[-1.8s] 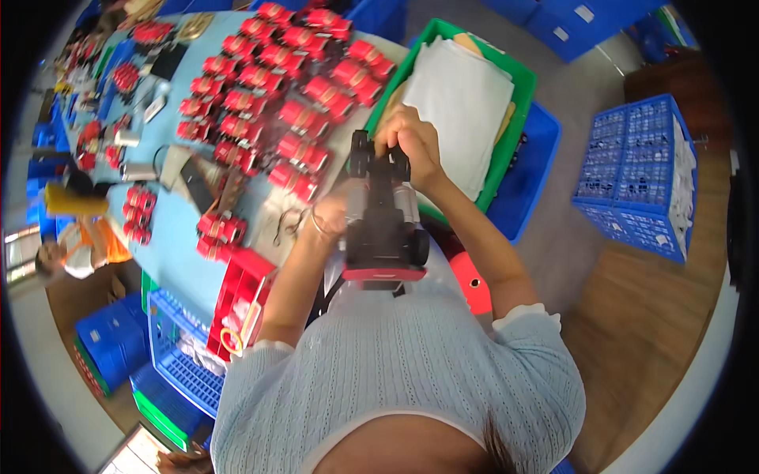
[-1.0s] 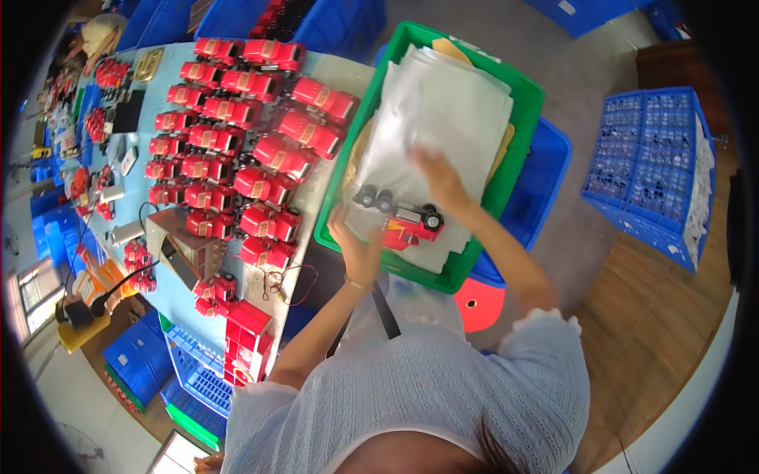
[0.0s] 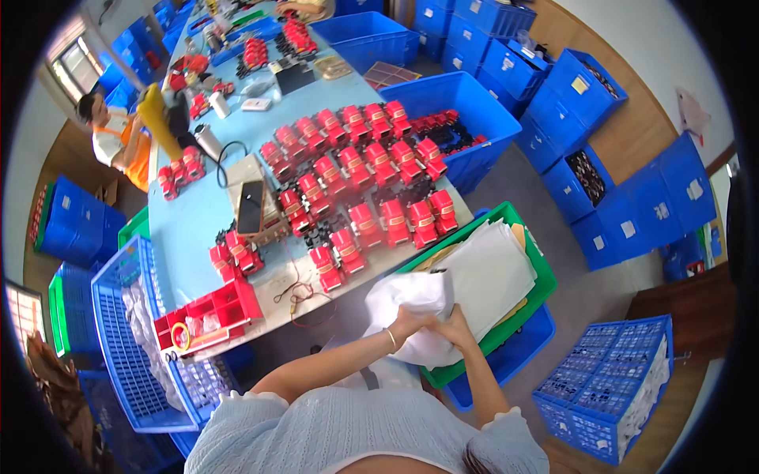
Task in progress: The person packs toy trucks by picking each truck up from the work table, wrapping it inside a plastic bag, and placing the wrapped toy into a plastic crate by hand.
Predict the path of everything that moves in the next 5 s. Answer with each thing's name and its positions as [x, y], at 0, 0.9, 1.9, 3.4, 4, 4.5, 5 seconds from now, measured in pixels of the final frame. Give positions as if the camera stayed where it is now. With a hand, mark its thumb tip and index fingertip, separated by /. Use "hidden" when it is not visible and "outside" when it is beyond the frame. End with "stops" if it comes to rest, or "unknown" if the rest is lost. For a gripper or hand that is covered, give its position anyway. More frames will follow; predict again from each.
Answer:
red toy truck: [417, 294] [140, 307] [214, 375] [214, 363] [217, 374] [190, 365] hidden
white plastic bag: [409, 310] [142, 307] [218, 373] [216, 363] [219, 374] [190, 367] hidden
red toy truck: [223, 261] hidden hidden hidden hidden [218, 259] [135, 275]
left hand: [434, 320]/[420, 312] [142, 328]/[142, 308] [219, 382]/[219, 390] [214, 360]/[209, 361] [214, 365]/[213, 366] [169, 350]/[167, 347] [158, 298]/[137, 272]
right hand: [422, 332]/[442, 309] [157, 321]/[158, 295] [202, 345]/[203, 349] [203, 347]/[202, 348] [168, 349]/[162, 348] [240, 247]/[253, 233] [157, 271]/[169, 258]

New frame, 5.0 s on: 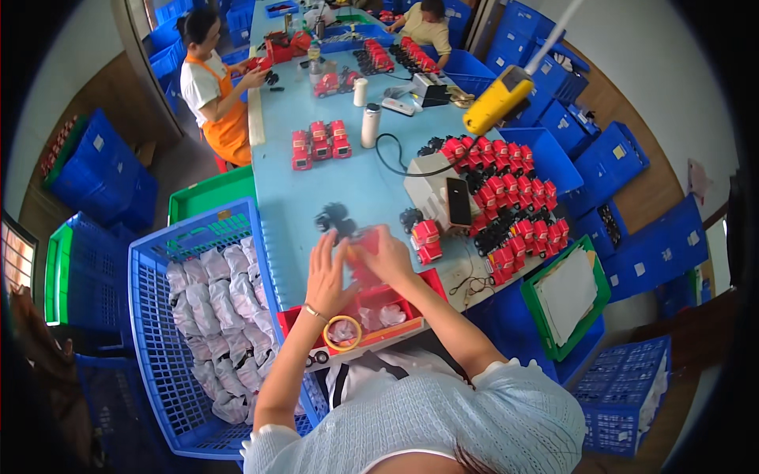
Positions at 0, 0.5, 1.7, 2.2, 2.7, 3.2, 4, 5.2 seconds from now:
red toy truck: [358, 245] [443, 264] [519, 221] [527, 285] [564, 306] [531, 322] hidden [568, 268]
white plastic bag: [565, 296] [565, 296] [565, 296] [565, 296] [565, 296] [565, 296] [566, 310] [573, 264]
left hand: [353, 282]/[342, 242] [455, 282]/[459, 230] [543, 270]/[510, 210] [506, 253]/[519, 254] [571, 304]/[568, 294] [541, 320]/[531, 309] [566, 311]/[561, 310] [572, 300]/[563, 277]
right hand: [358, 247]/[379, 234] [465, 259]/[469, 223] [546, 250]/[534, 229] [578, 264]/[584, 255] [586, 272]/[587, 265] [564, 299]/[575, 294] [549, 340]/[551, 329] [579, 298]/[570, 271]

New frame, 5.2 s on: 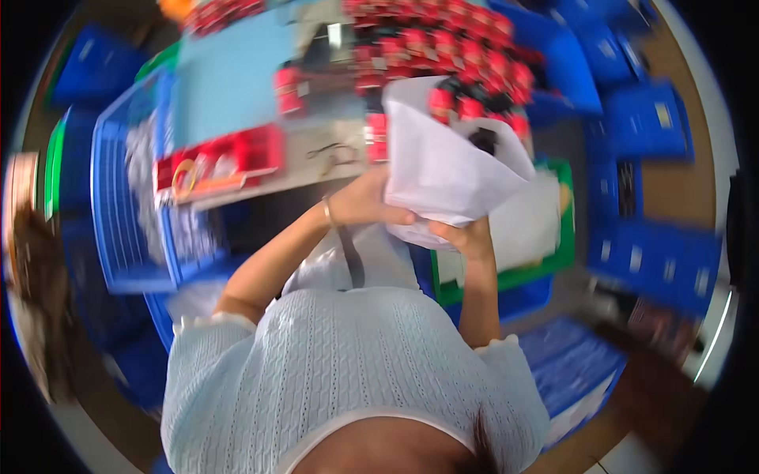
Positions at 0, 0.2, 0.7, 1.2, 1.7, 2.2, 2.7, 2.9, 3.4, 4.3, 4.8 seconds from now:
red toy truck: [451, 172] [369, 129] [140, 139] [164, 192] [191, 196] [187, 191] hidden hidden hidden hidden hidden
white plastic bag: [448, 166] [357, 134] [136, 145] [162, 193] [189, 196] [187, 191] hidden hidden hidden hidden hidden
red toy truck: [289, 88] [289, 88] [289, 88] [289, 88] [289, 88] [289, 88] [273, 90] [191, 95] [184, 104] [111, 120] [122, 151]
left hand: [410, 223]/[421, 180] [334, 199]/[328, 151] [128, 180]/[129, 160] [175, 214]/[183, 226] [220, 222]/[222, 239] [189, 234]/[188, 239] [159, 163]/[149, 154] [187, 129]/[170, 96] [193, 109]/[180, 61] [114, 103]/[118, 85] [141, 128]/[169, 116]
right hand: [429, 229]/[442, 176] [362, 194]/[360, 147] [143, 164]/[152, 139] [161, 180]/[159, 180] [182, 187]/[175, 196] [229, 88]/[231, 67] [266, 85]/[292, 75] [198, 100]/[222, 81] [207, 99]/[218, 77] [133, 152]/[126, 117] [93, 133]/[99, 119]

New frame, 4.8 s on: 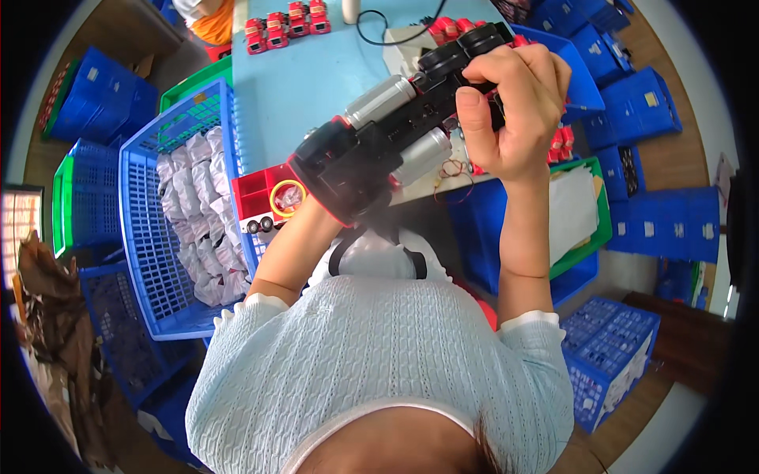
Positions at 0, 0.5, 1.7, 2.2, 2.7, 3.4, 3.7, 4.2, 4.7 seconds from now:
red toy truck: [397, 124] [522, 209] [559, 214] [524, 219] [574, 167] [207, 166] [180, 222] [251, 270] [252, 248]
white plastic bag: [569, 213] [569, 213] [556, 223] [525, 233] [576, 171] [202, 166] [175, 222] [244, 268] [245, 245]
left hand: [363, 111]/[400, 107] [518, 175]/[529, 173] [573, 230]/[573, 224] [527, 235]/[523, 236] [569, 194]/[556, 167] [214, 195]/[216, 187] [193, 231]/[196, 238] [257, 278]/[256, 289] [266, 259]/[274, 262]
right hand: [463, 82]/[478, 73] [576, 168]/[567, 173] [529, 257]/[530, 243] [531, 238]/[533, 228] [572, 200]/[563, 173] [216, 172]/[218, 157] [188, 230]/[190, 218] [243, 232]/[240, 238] [230, 234]/[228, 234]

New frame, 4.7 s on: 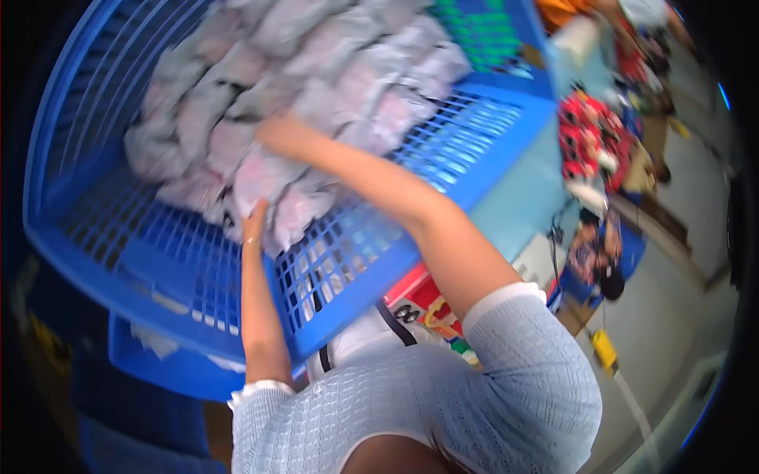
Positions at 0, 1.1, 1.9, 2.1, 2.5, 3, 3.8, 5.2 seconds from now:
red toy truck: hidden [568, 152] [534, 237] [542, 278] [501, 364] [445, 360] [456, 371] [508, 392]
white plastic bag: hidden hidden [448, 360] [448, 360] [448, 360] [448, 360] [458, 367] [507, 387]
red toy truck: [584, 151] [584, 151] [538, 230] [541, 276] [543, 358] hidden hidden hidden
red toy truck: [582, 136] [582, 136] [512, 203] [523, 243] [517, 238] stops
red toy truck: hidden [577, 104] [506, 167] [519, 212] [522, 205] stops
left hand: [266, 199]/[263, 200] [574, 108]/[569, 78] [496, 173]/[495, 158] [521, 221]/[516, 196] [496, 350]/[492, 344] [438, 361]/[440, 349] [449, 361]/[454, 355] [496, 403]/[507, 381]
right hand: [273, 140]/[269, 134] [576, 150]/[579, 159] [529, 234]/[535, 235] [533, 275]/[545, 276] [480, 379]/[492, 376] [449, 359]/[452, 366] [444, 372]/[452, 369] [488, 397]/[498, 380]

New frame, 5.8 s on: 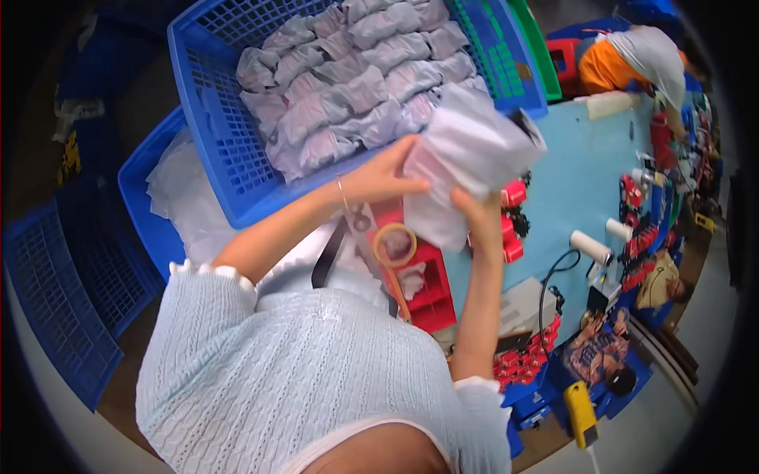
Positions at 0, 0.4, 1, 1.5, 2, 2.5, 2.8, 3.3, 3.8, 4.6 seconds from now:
red toy truck: [468, 152] [324, 57] [326, 64] [380, 63] hidden hidden hidden hidden hidden hidden
white plastic bag: [465, 160] [326, 58] [326, 64] [380, 63] hidden hidden hidden hidden hidden hidden
red toy truck: hidden hidden hidden [497, 258] [478, 360] [386, 405] [386, 401] [388, 394] [390, 387] [450, 432]
white plastic bag: hidden hidden hidden [401, 409] [401, 409] [401, 409] [401, 409] [393, 412] [375, 382] [446, 437]
left hand: [420, 187]/[425, 143] [294, 136]/[271, 139] [287, 144]/[268, 144] [360, 87]/[351, 71] [474, 356]/[478, 348] [383, 402]/[392, 394] [383, 393]/[392, 390] [388, 414]/[392, 413] [382, 383]/[383, 383] [429, 443]/[454, 428]
right hand: [447, 193]/[472, 154] [350, 69]/[338, 56] [330, 56]/[325, 44] [513, 248]/[509, 262] [457, 355]/[480, 361] [397, 416]/[398, 426] [396, 407]/[401, 414] [375, 407]/[379, 397] [378, 389]/[381, 382] [421, 435]/[444, 420]

